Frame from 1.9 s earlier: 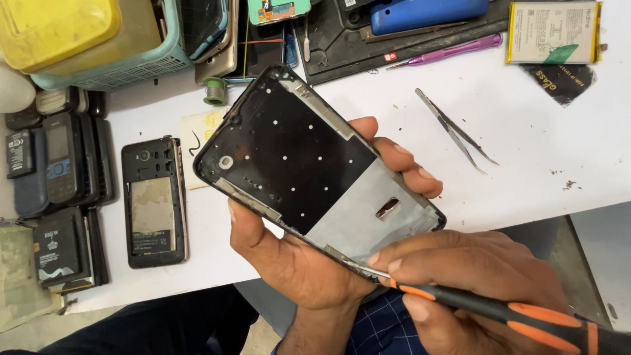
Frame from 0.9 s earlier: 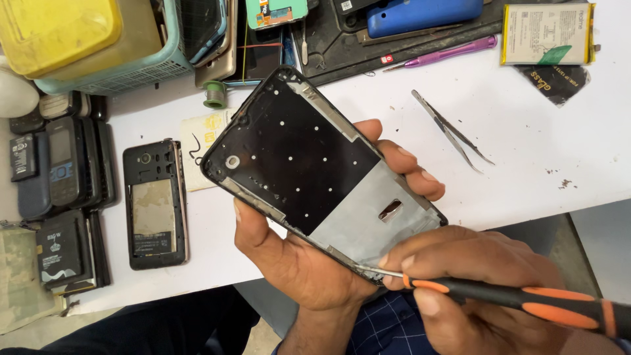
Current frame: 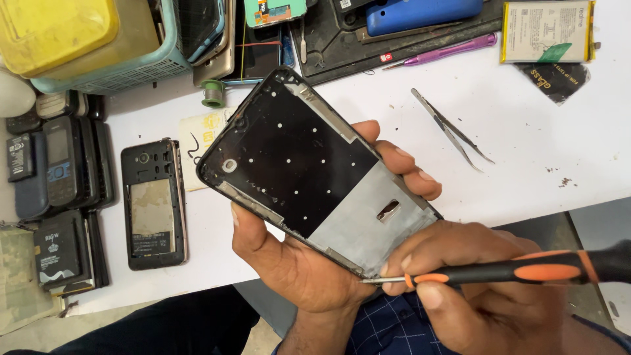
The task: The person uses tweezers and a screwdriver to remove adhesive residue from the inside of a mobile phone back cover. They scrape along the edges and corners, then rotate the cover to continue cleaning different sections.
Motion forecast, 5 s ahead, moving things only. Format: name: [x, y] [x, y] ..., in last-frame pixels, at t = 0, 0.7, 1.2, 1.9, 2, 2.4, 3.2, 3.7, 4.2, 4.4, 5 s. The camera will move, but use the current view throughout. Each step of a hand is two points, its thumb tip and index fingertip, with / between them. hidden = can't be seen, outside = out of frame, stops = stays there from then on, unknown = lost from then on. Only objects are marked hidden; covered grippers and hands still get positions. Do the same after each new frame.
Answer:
black and silver phone frame: [319, 177] [325, 179] [324, 180] [335, 183] [334, 183] [330, 180] [327, 184] [325, 191] [335, 188] stops
black and orange screwdriver: [498, 272] [500, 317] [504, 319] [502, 303] [505, 301] [504, 303] [507, 297] [502, 287] [457, 320] [451, 318] [428, 326]
left hand: [234, 211]/[364, 136] [242, 208]/[367, 147] [236, 209]/[368, 141] [247, 208]/[375, 147] [246, 208]/[375, 147] [244, 207]/[374, 140] [240, 210]/[369, 151] [258, 203]/[344, 171] [271, 196]/[348, 169] stops
right hand: [423, 278]/[412, 270] [418, 293]/[422, 283] [413, 294]/[415, 277] [415, 283]/[422, 278] [413, 284]/[420, 276] [419, 282]/[424, 275] [430, 290]/[428, 276] [442, 278]/[433, 253] [402, 293]/[400, 282] [397, 294]/[399, 284] [380, 298]/[388, 286]

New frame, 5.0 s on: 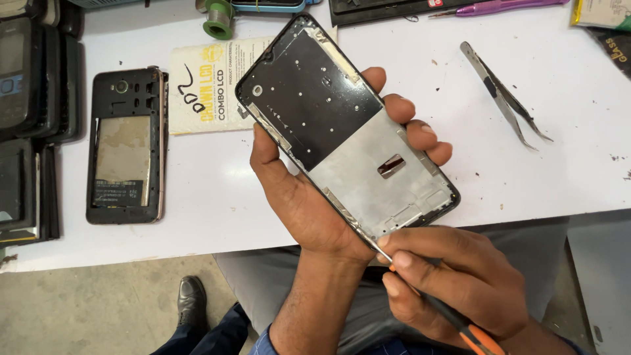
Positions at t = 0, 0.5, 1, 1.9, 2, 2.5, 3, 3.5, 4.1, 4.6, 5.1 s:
black and silver phone frame: [346, 130] [349, 134] [351, 134] [353, 132] [353, 132] [354, 132] [352, 131] [353, 132] [352, 131] [338, 128] [300, 189]
black and orange screwdriver: [449, 315] [460, 316] [466, 319] [473, 312] [470, 310] [460, 305] [455, 310] [456, 311] [447, 304] [455, 305] [487, 262]
left hand: [264, 138]/[369, 102] [267, 138]/[374, 100] [270, 139]/[377, 104] [272, 125]/[384, 103] [271, 126]/[383, 102] [274, 127]/[382, 102] [269, 123]/[380, 100] [270, 120]/[382, 91] [266, 124]/[378, 103] [248, 150]/[365, 97] [355, 170]/[290, 100]
right hand: [387, 275]/[400, 260] [405, 284]/[420, 272] [403, 283]/[419, 281] [407, 278]/[421, 281] [404, 279]/[418, 280] [405, 280]/[412, 272] [397, 282]/[409, 273] [391, 281]/[408, 266] [389, 283]/[407, 268] [409, 286]/[419, 265] [443, 244]/[442, 221]

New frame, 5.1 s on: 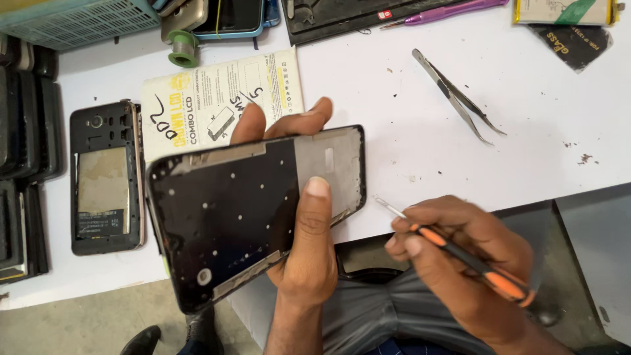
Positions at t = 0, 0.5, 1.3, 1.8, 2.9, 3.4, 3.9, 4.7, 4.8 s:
black and silver phone frame: [271, 205] [271, 242] [269, 240] [270, 230] [227, 173] [374, 11] [335, 127] [305, 172] [307, 172]
black and orange screwdriver: [461, 255] [439, 260] [428, 289] [434, 282] [402, 243] [437, 201] [484, 152] [534, 196] [516, 195]
left hand: [320, 183]/[255, 123] [307, 237]/[246, 187] [308, 237]/[269, 201] [296, 189]/[243, 138] [284, 149]/[256, 80] [406, 67]/[384, 3] [181, 71]/[330, 7] [192, 141]/[359, 122] [188, 133]/[367, 114]
right hand: [420, 243]/[417, 221] [398, 244]/[388, 231] [382, 250]/[376, 246] [384, 255]/[377, 250] [357, 197]/[358, 179] [401, 165]/[408, 155] [425, 135]/[447, 102] [463, 170]/[452, 183] [443, 185]/[433, 198]

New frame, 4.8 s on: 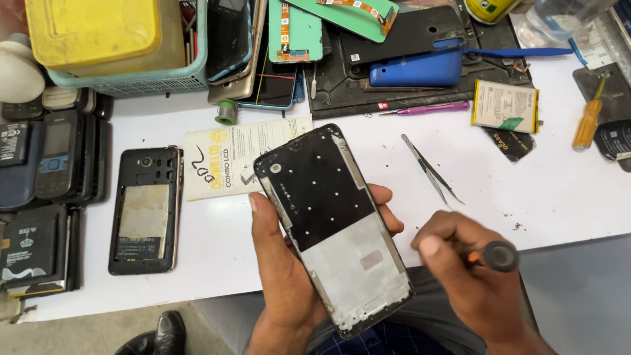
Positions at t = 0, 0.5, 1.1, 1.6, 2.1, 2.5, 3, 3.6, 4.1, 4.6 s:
black and silver phone frame: [334, 230] [352, 244] [400, 251] [397, 269] [409, 292] [389, 282] [394, 286] [398, 295] [396, 296] [404, 293]
black and orange screwdriver: [478, 256] [504, 254] [444, 246] [452, 243] [513, 252] [522, 297] [523, 213] [513, 227] [496, 223] [488, 246]
left hand: [248, 192]/[379, 191] [277, 208]/[392, 207] [373, 253]/[404, 224] [364, 245]/[411, 242] [354, 241]/[438, 270] [333, 231]/[395, 243] [330, 234]/[427, 249] [337, 236]/[440, 266] [334, 246]/[425, 258] [358, 270]/[415, 261]
right hand: [427, 243]/[419, 252] [449, 231]/[441, 250] [418, 210]/[430, 216] [420, 221]/[433, 237] [463, 235]/[461, 258] [477, 262]/[476, 275] [460, 202]/[453, 191] [448, 224]/[434, 210] [450, 199]/[429, 214] [441, 220]/[424, 225]

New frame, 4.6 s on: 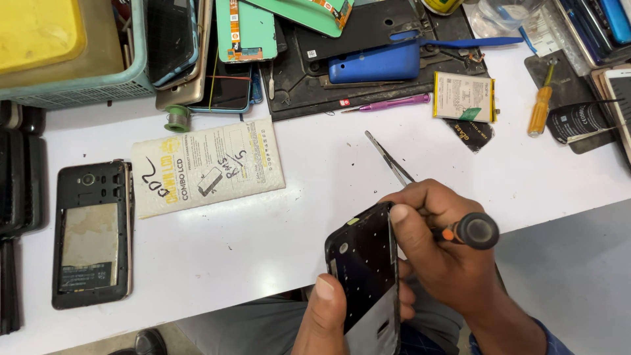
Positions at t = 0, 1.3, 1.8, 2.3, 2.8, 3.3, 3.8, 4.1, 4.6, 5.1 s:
black and silver phone frame: [368, 291] [391, 284] [379, 261] [389, 268] [384, 268] [370, 290] [381, 267] [385, 262] [389, 258] [368, 287]
black and orange screwdriver: [449, 234] [476, 232] [435, 228] [451, 219] [449, 220] [476, 220] [426, 237] [437, 230] [472, 231] [486, 220]
left hand: [315, 273]/[380, 255] [351, 293]/[404, 265] [363, 285]/[387, 253] [391, 291]/[378, 244] [376, 294]/[382, 249] [321, 268]/[378, 250] [361, 282]/[391, 266] [369, 280]/[393, 264] [374, 270]/[395, 264] [316, 247]/[387, 248]
right hand: [400, 211]/[385, 217] [418, 225]/[403, 225] [396, 212]/[393, 205] [401, 214]/[395, 215] [403, 217]/[403, 221] [414, 225]/[408, 218] [401, 234]/[410, 230] [402, 222]/[411, 227] [429, 221]/[432, 237] [435, 211]/[434, 217]

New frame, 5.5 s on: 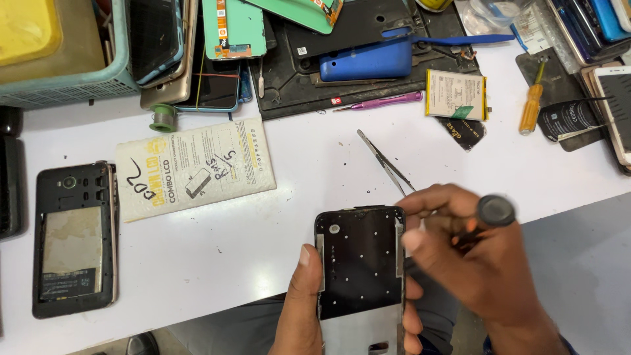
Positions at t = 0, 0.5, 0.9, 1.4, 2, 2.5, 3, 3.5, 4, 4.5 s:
black and silver phone frame: [360, 301] [370, 303] [365, 258] [286, 261] [250, 245] [257, 221] [256, 208] [258, 201] [268, 197] [271, 200]
black and orange screwdriver: [473, 227] [453, 224] [468, 171] [392, 206] [439, 243] [426, 238] [485, 238] [473, 267] [466, 275] [456, 258]
left hand: [302, 245]/[379, 238] [312, 240]/[409, 285] [278, 232]/[355, 231] [405, 272]/[319, 159] [178, 315]/[313, 197] [182, 287]/[319, 175] [168, 249]/[324, 182] [185, 239]/[325, 179] [196, 222]/[317, 161] [203, 223]/[317, 167]
right hand: [416, 234]/[407, 216] [403, 224]/[392, 218] [423, 175]/[413, 187] [359, 204]/[353, 227] [395, 253]/[378, 245] [381, 241]/[366, 235] [509, 212]/[441, 241] [416, 284]/[404, 265] [403, 289]/[398, 272] [401, 278]/[389, 267]

